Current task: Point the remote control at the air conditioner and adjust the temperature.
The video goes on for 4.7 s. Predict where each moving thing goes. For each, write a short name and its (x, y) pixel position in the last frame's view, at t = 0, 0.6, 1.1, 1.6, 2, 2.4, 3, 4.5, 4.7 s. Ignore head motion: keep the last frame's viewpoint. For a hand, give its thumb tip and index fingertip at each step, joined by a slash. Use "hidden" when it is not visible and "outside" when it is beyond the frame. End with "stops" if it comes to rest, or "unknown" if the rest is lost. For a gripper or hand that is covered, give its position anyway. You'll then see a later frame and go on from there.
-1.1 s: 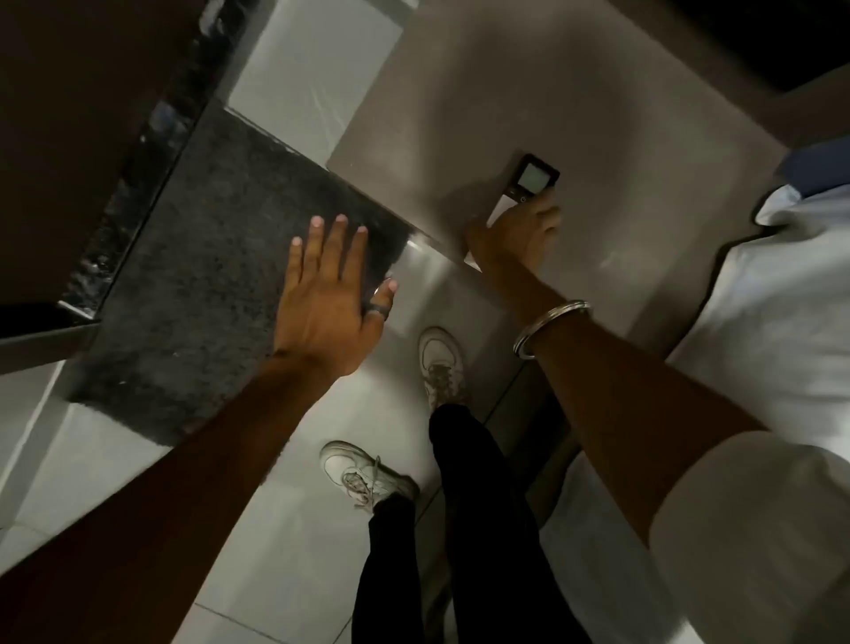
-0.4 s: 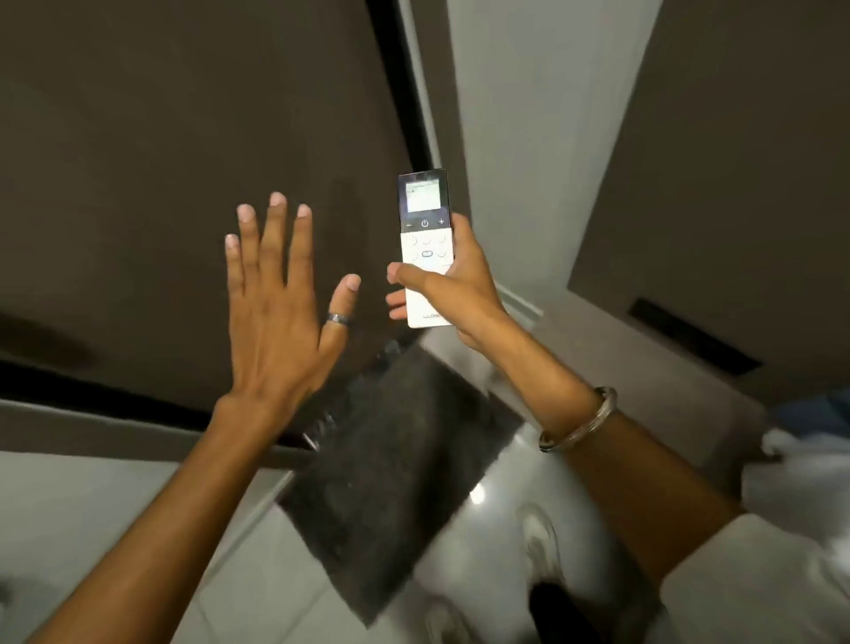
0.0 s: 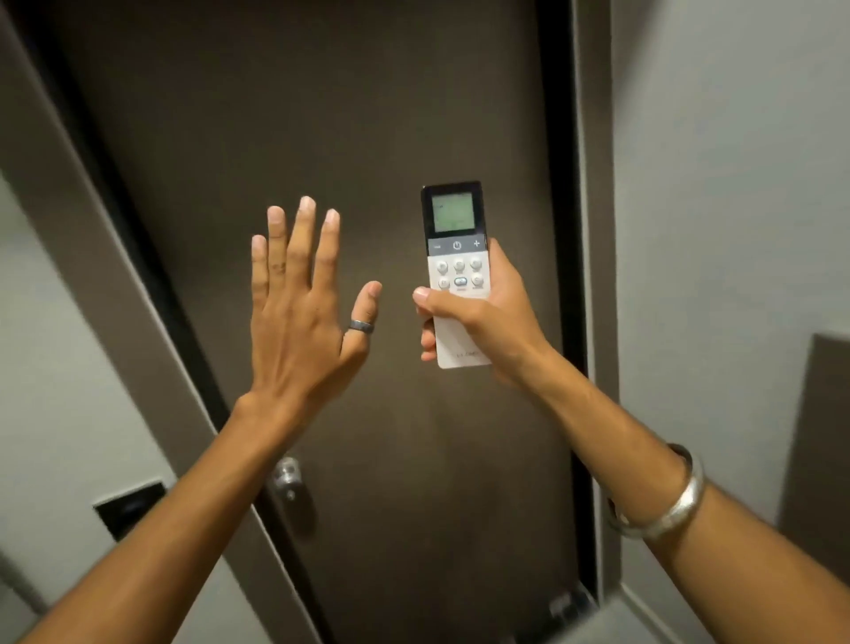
white and black air conditioner remote: (458, 275) (358, 160) (361, 152) (371, 149) (376, 157) (389, 156) (386, 165) (382, 180) (382, 181)
left hand: (358, 273)/(309, 203) (247, 182)/(150, 87) (247, 176)/(154, 85) (247, 179)/(154, 86) (254, 184)/(161, 87) (257, 182)/(165, 86) (257, 186)/(161, 87) (256, 191)/(159, 94) (252, 192)/(154, 95)
right hand: (417, 292)/(445, 260) (334, 143)/(337, 145) (351, 141)/(337, 138) (359, 133)/(344, 131) (367, 143)/(349, 140) (377, 139)/(360, 135) (372, 151)/(357, 147) (334, 131)/(361, 186) (335, 132)/(360, 185)

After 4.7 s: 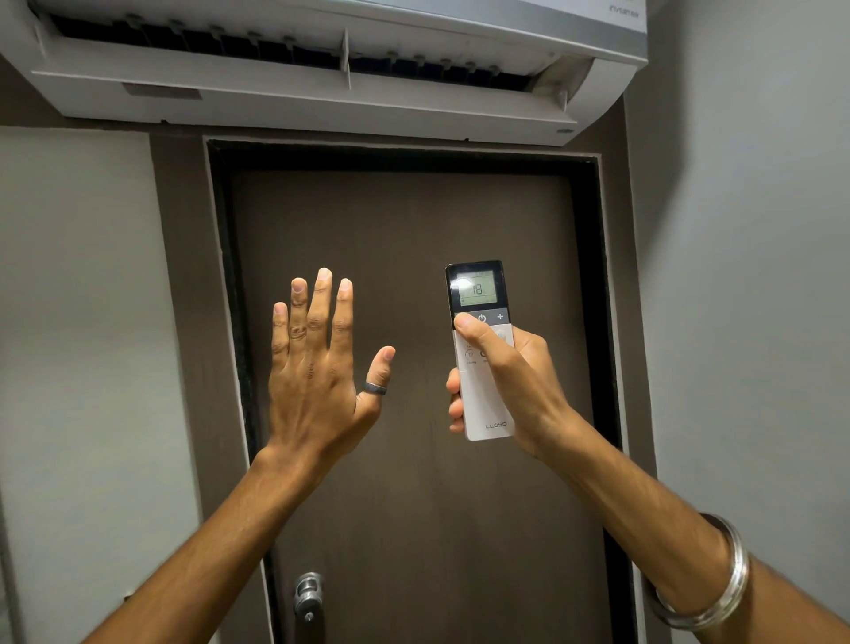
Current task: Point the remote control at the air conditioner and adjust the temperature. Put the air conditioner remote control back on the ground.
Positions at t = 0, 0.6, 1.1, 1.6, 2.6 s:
white and black air conditioner remote: (482, 351) (489, 348) (491, 348) (501, 395) outside
left hand: (382, 344)/(335, 280) (384, 344)/(336, 280) (385, 343)/(337, 277) (410, 389)/(364, 323) outside
right hand: (455, 316)/(465, 350) (461, 313)/(471, 347) (464, 312)/(474, 347) (450, 381)/(480, 396) outside

